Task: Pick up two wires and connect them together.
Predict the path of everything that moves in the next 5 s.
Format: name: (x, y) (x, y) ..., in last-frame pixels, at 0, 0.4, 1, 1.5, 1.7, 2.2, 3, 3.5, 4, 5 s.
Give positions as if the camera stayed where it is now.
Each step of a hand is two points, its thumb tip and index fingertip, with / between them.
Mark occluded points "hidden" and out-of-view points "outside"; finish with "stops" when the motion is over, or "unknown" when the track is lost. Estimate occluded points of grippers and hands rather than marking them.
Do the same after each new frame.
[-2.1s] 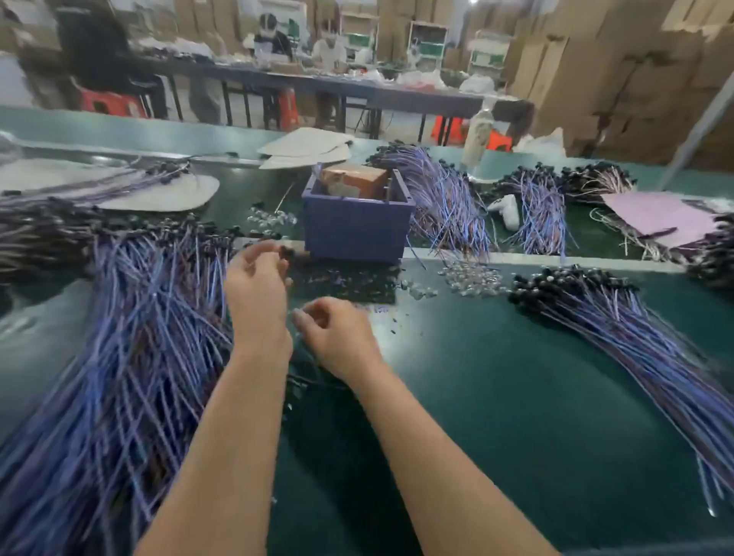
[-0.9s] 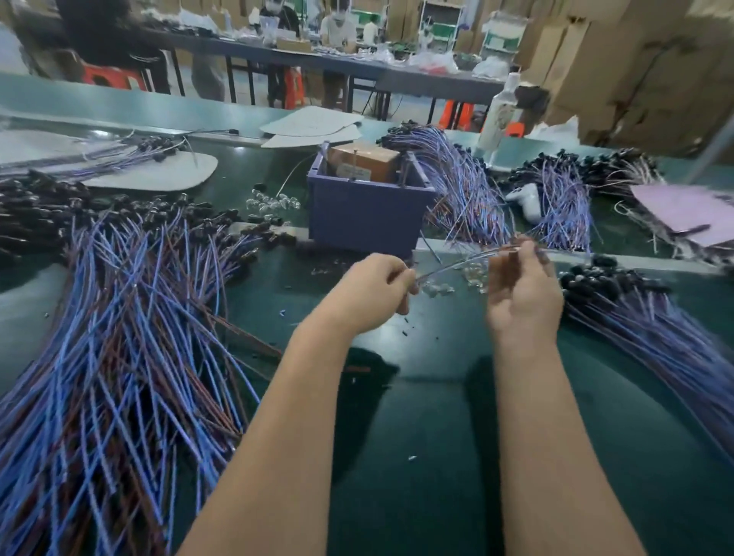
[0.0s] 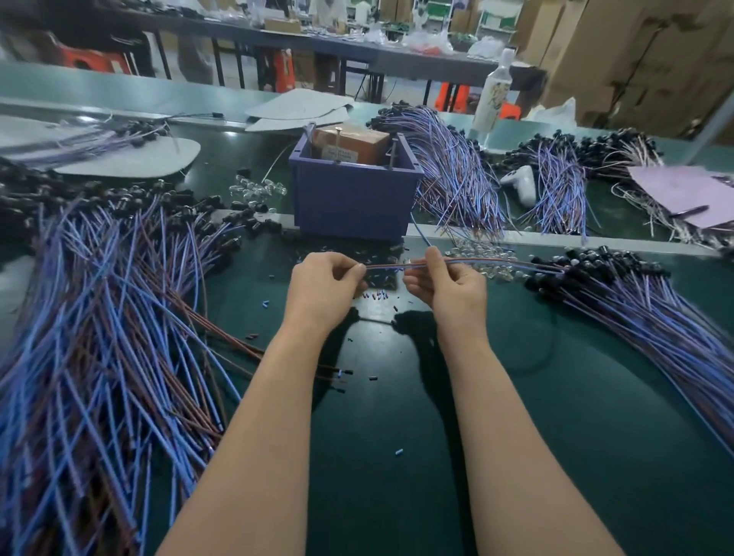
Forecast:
blue and brown wire pair with bulb socket: (487, 263) (486, 265) (492, 273) (498, 272) (499, 271) (500, 270) (410, 264) (387, 269) (395, 301) (392, 294)
left hand: (359, 263)/(367, 273) (359, 257)/(370, 272) (357, 263)/(363, 247) (366, 254)/(370, 275) (365, 248)/(370, 284) (356, 250)/(368, 287) (361, 240)/(376, 246) (321, 235)/(338, 239) (380, 265)/(384, 260) (344, 248)/(323, 218)
right hand: (429, 248)/(412, 263) (435, 248)/(416, 264) (438, 245)/(419, 256) (451, 250)/(432, 263) (455, 250)/(436, 263) (454, 249)/(433, 263) (378, 242)/(376, 286) (388, 242)/(380, 233) (400, 262)/(390, 258) (391, 267)/(399, 234)

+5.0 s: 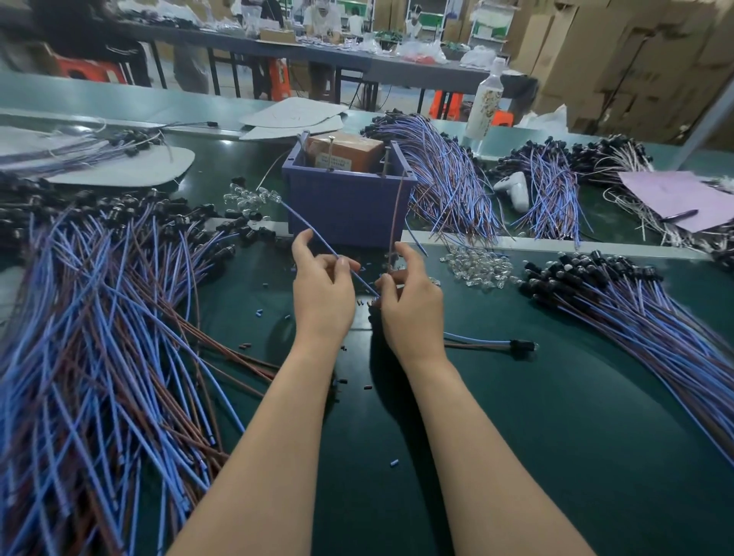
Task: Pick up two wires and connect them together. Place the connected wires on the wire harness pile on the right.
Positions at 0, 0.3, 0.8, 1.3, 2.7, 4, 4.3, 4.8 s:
blue and brown wire pair with bulb socket: (388, 300) (387, 300) (385, 302) (383, 303) (382, 301) (689, 342) hidden hidden
left hand: (339, 256)/(317, 226) (337, 253)/(321, 214) (350, 252)/(335, 217) (345, 253)/(339, 211) (346, 256)/(344, 216) (668, 285)/(659, 252) (647, 347)/(638, 350) (408, 232)/(416, 222)
right hand: (386, 274)/(393, 241) (382, 273)/(388, 241) (379, 274)/(385, 243) (376, 276)/(382, 245) (376, 277)/(375, 249) (710, 350)/(678, 341) (681, 388)/(667, 369) (422, 293)/(410, 293)

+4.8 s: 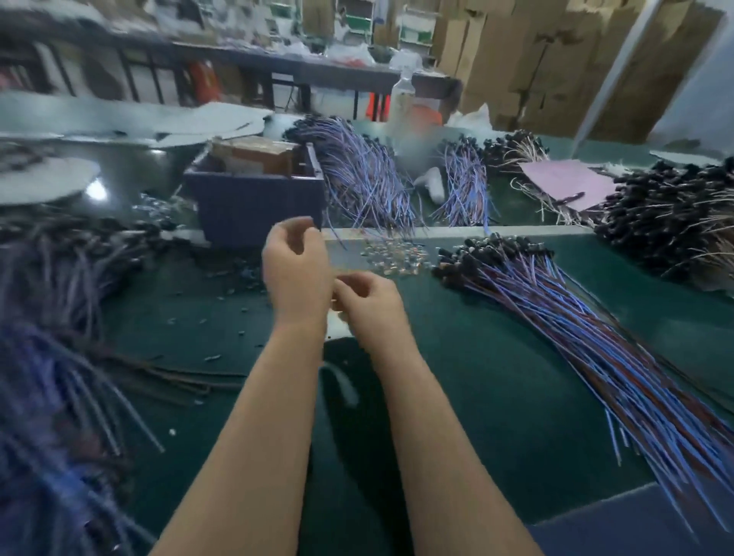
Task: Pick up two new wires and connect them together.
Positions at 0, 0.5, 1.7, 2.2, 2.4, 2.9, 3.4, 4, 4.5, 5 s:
blue and brown wire pair with bulb socket: hidden hidden (291, 291) (416, 252) (412, 257) (408, 241) (431, 229) (393, 260) (316, 298) (314, 309)
left hand: (309, 228)/(315, 218) (41, 250)/(30, 232) (352, 236)/(362, 238) (322, 263)/(328, 278) (304, 269)/(309, 274) (297, 272)/(302, 279) (265, 275)/(278, 270) (308, 254)/(315, 260) (207, 263)/(215, 258) (267, 262)/(279, 264)
right hand: (332, 284)/(322, 286) (97, 322)/(94, 348) (301, 285)/(282, 273) (362, 241)/(353, 242) (345, 250)/(329, 265) (335, 254)/(327, 259) (355, 248)/(353, 253) (321, 253)/(323, 256) (305, 264)/(309, 257) (297, 300)/(305, 297)

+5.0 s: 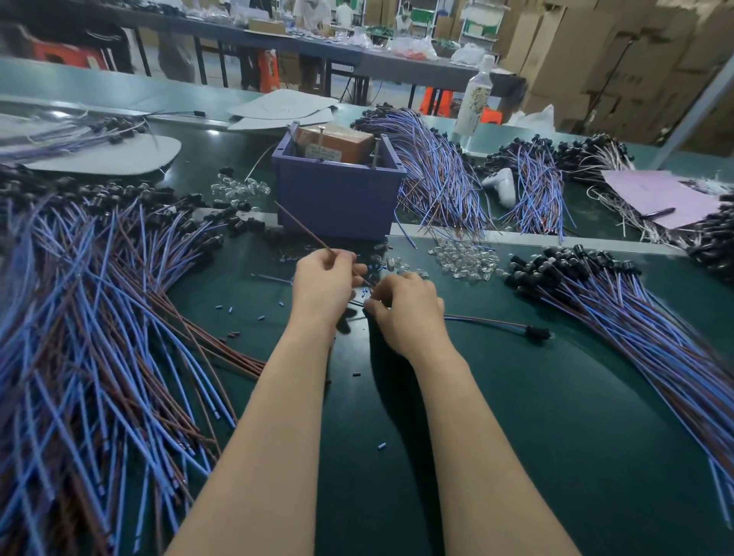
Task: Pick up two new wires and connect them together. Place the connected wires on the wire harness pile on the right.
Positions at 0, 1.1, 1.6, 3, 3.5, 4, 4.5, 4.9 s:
blue and brown wire pair with bulb socket: (384, 305) (383, 306) (386, 307) (382, 301) (382, 300) (382, 301) (383, 297) (424, 214)
left hand: (344, 252)/(358, 256) (322, 232)/(320, 208) (331, 251)/(329, 223) (330, 246)/(330, 223) (332, 245)/(332, 221) (333, 244)/(331, 220) (346, 248)/(357, 240) (436, 178)/(452, 191)
right hand: (367, 293)/(374, 291) (392, 267)/(398, 243) (393, 270)/(393, 249) (393, 274)/(389, 246) (388, 276)/(383, 249) (387, 276)/(380, 249) (381, 265)/(369, 262) (396, 251)/(393, 274)

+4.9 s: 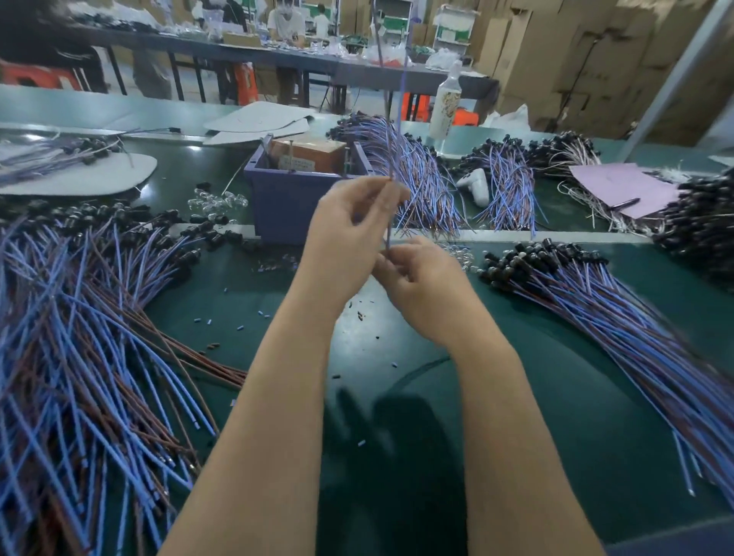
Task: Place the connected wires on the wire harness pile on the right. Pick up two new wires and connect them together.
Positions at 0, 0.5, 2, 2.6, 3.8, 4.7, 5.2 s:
blue and brown wire pair with bulb socket: (389, 218) (635, 301) hidden hidden hidden hidden hidden
blue and brown wire pair with bulb socket: hidden hidden hidden (336, 254) (386, 261) (498, 266) (485, 284)
left hand: (396, 183)/(412, 195) (602, 259)/(601, 262) (183, 222)/(186, 206) (284, 234)/(253, 226) (384, 256)/(380, 280) (333, 269)/(339, 283) (333, 254)/(338, 263)
right hand: (365, 254)/(364, 277) (639, 290)/(621, 283) (207, 331)/(197, 325) (406, 267)/(401, 271) (417, 234)/(400, 233) (473, 246)/(455, 256) (440, 250)/(424, 258)

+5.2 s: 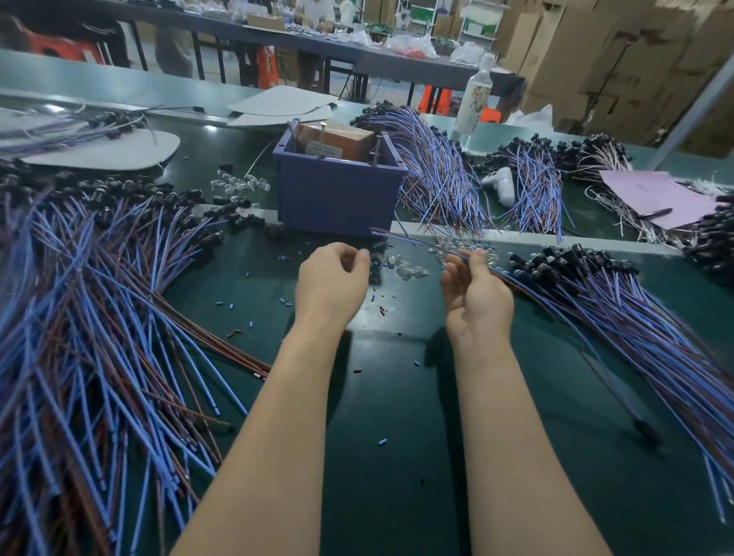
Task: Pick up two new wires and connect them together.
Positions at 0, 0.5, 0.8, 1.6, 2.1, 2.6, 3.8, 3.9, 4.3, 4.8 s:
blue and brown wire pair with bulb socket: (516, 287) (506, 281) (508, 281) (537, 304) (441, 284) (381, 271) (380, 285) stops
left hand: (361, 245)/(364, 255) (357, 242)/(372, 258) (373, 243)/(383, 274) (332, 236)/(346, 253) (385, 244)/(400, 245) (309, 220)/(319, 225) (344, 238)/(351, 243) (347, 238)/(353, 243) (355, 240)/(362, 245) (363, 241)/(368, 248)
right hand: (471, 248)/(455, 255) (440, 251)/(430, 255) (455, 256)/(446, 262) (474, 265)/(463, 266) (397, 255)/(386, 259) (375, 271)/(372, 268) (391, 269)/(390, 249) (382, 276)/(378, 255) (379, 280)/(366, 261) (377, 277)/(366, 261)

